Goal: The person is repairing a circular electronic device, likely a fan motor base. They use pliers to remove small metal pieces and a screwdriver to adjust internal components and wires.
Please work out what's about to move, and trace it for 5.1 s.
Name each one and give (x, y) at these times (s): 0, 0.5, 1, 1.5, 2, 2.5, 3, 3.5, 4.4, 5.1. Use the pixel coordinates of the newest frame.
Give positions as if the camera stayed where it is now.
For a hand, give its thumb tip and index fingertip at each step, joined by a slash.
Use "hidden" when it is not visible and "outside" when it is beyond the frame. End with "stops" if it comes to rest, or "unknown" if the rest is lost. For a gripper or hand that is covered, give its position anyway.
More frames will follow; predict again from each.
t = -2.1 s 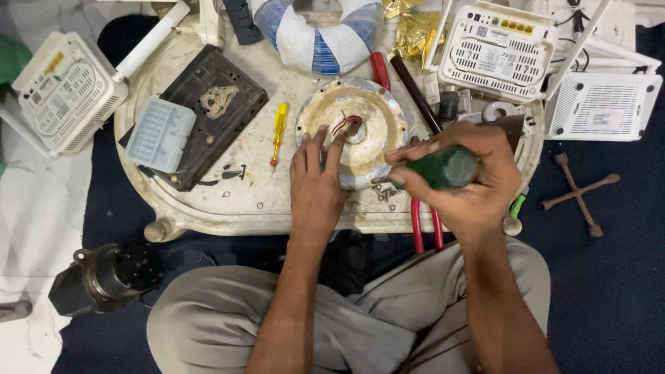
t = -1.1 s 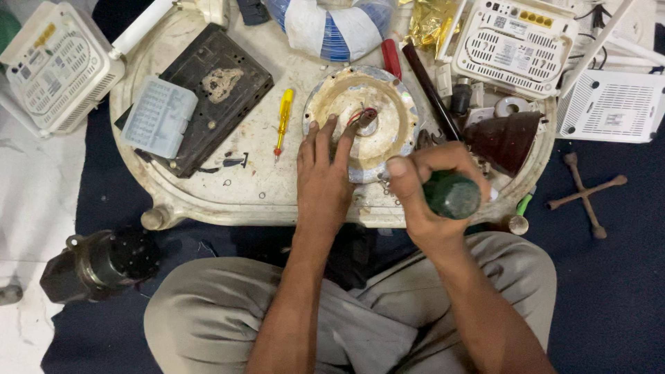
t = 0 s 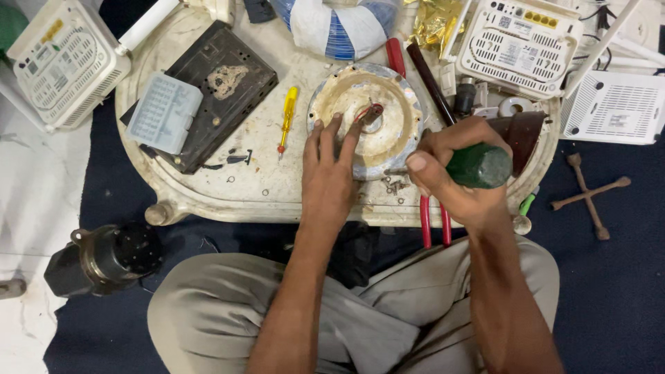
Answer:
large green-handled screwdriver: (457, 167) (454, 175) (431, 191) (437, 160) (409, 173) (439, 175) (443, 177) (441, 182) (440, 188) (410, 188)
round fan motor base with wires: (366, 121) (367, 124) (366, 124) (366, 122) (368, 122) (373, 123) (369, 124) (369, 124) (382, 123) (373, 125)
left hand: (345, 173)/(358, 119) (346, 171)/(359, 122) (347, 173)/(360, 122) (352, 182)/(358, 120) (349, 166)/(363, 119) (364, 185)/(368, 122) (379, 187)/(364, 115) (378, 186)/(364, 115) (486, 228)/(469, 152) (437, 158)/(428, 168)
right hand: (421, 153)/(447, 157) (420, 139)/(447, 152) (385, 173)/(408, 175) (406, 158)/(419, 144) (373, 190)/(384, 168) (398, 170)/(415, 171) (404, 158)/(415, 170) (409, 152)/(420, 164) (398, 188)/(417, 156) (407, 145)/(427, 112)

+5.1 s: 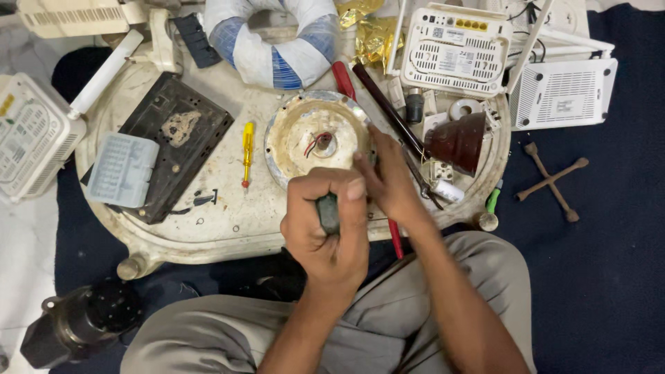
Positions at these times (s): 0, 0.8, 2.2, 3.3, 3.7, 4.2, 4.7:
large green-handled screwdriver: (329, 211) (327, 199) (332, 213) (360, 187) (335, 220) (284, 212) (329, 180)
left hand: (349, 180)/(347, 188) (348, 177)/(365, 197) (379, 196)/(360, 207) (382, 210)/(362, 159) (374, 197)/(344, 190) (305, 177)/(265, 188) (355, 193)/(321, 162)
right hand: (357, 157)/(372, 123) (341, 151)/(350, 119) (323, 174)/(329, 120) (324, 165)/(336, 121) (317, 166)/(335, 122) (315, 167)/(336, 123) (324, 164)/(335, 120)

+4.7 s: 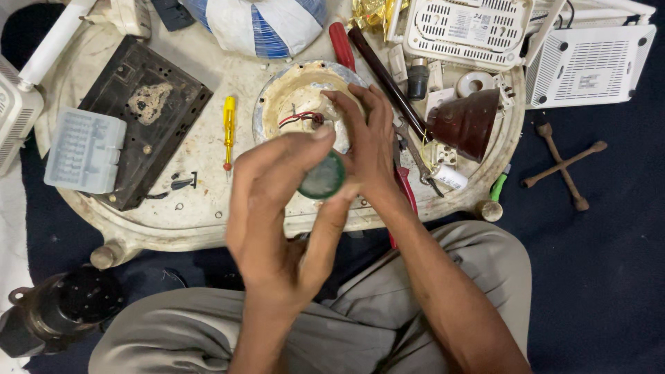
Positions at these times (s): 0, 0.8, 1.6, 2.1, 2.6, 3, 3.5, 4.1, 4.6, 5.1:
large green-handled screwdriver: (321, 176) (323, 205) (333, 215) (332, 218) (268, 203) (216, 185) (220, 172) (223, 172) (233, 173) (246, 172)
left hand: (353, 189)/(310, 155) (351, 226)/(336, 156) (382, 193)/(332, 175) (383, 215)/(329, 178) (285, 198)/(281, 176) (152, 157)/(156, 148) (151, 143)/(159, 141) (154, 138)/(155, 133) (184, 136)/(177, 137) (225, 141)/(202, 131)
right hand: (319, 138)/(332, 87) (307, 147)/(336, 95) (309, 145)/(332, 95) (304, 146)/(330, 97) (307, 145)/(332, 95) (311, 143)/(332, 94) (326, 190)/(326, 108) (330, 188)/(330, 104) (324, 188)/(328, 104) (322, 184)/(329, 99)

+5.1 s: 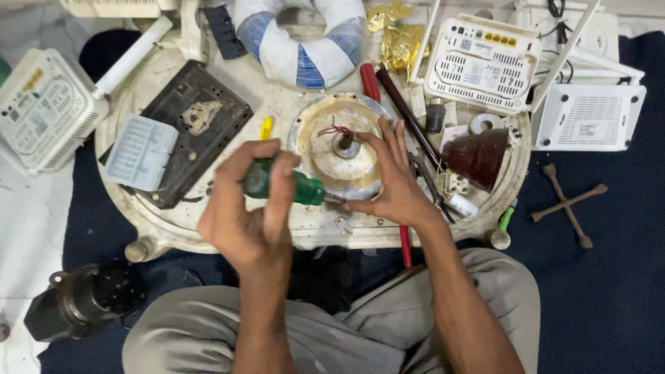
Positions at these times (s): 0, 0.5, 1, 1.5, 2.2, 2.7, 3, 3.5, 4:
large green-handled screwdriver: (297, 187) (334, 203) (413, 213) (363, 211) (378, 210) (347, 211) (338, 197) (351, 225) (343, 227)
left hand: (284, 160)/(267, 151) (370, 201)/(363, 149) (432, 238)/(440, 175) (425, 231)/(388, 221) (421, 191)/(414, 188) (402, 204)/(383, 222) (379, 171)/(365, 213) (376, 204)/(382, 218) (321, 214)/(354, 222)
right hand: (345, 211)/(358, 135) (352, 199)/(375, 132) (363, 169)/(371, 132) (361, 193)/(373, 142) (353, 188)/(358, 145) (347, 198)/(358, 142) (346, 188)/(376, 122) (356, 192)/(367, 136) (347, 201)/(367, 136)

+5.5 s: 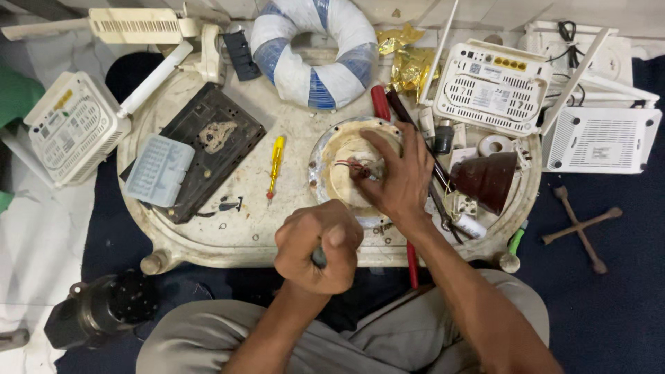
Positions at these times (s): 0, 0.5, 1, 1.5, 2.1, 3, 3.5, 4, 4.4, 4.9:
large green-handled screwdriver: (322, 251) (285, 217) (264, 209) (280, 214) stops
round fan motor base with wires: (362, 170) (359, 176) (352, 180) (354, 178) (354, 179) (354, 177) (354, 175) (352, 180) (345, 183) (343, 182)
left hand: (333, 216)/(338, 233) (230, 192)/(250, 201) (167, 171)/(195, 186) (176, 165)/(204, 185) (183, 162)/(207, 183) (183, 163)/(202, 184) (183, 163)/(201, 181) (175, 166)/(194, 187) (179, 162)/(197, 181) (183, 159)/(201, 180)
right hand: (355, 172)/(366, 132) (353, 180)/(366, 164) (368, 183)/(368, 168) (360, 193)/(367, 158) (357, 192)/(369, 170) (357, 185)/(361, 166) (351, 181)/(359, 164) (350, 183)/(355, 167) (354, 186)/(347, 162) (345, 190)/(347, 168)

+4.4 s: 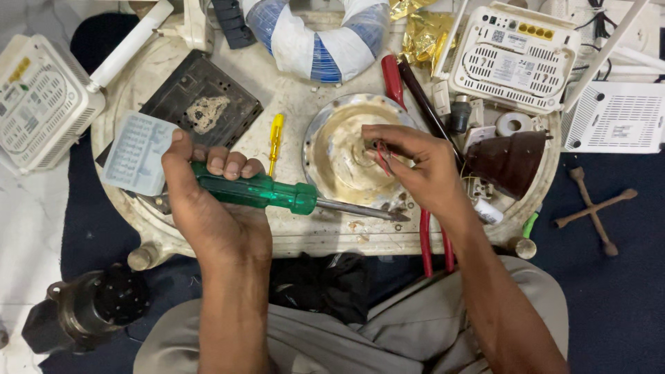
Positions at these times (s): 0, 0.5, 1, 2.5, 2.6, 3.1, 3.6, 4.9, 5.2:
large green-handled screwdriver: (294, 196) (299, 195) (300, 187) (340, 251) (338, 249) (335, 242) (334, 242) (322, 237) (321, 229)
left hand: (173, 136)/(197, 159) (177, 132)/(201, 157) (210, 129)/(215, 155) (340, 303)/(311, 271) (337, 299)/(311, 269) (326, 299)/(314, 269) (323, 293)/(319, 271) (302, 290)/(308, 260) (290, 278)/(294, 244)
right hand: (374, 156)/(366, 129) (364, 161)/(365, 136) (366, 159)/(365, 135) (362, 174)/(345, 157) (360, 173)/(344, 155) (357, 170)/(339, 158) (361, 167)/(337, 151) (368, 168)/(340, 154) (371, 168)/(350, 159)

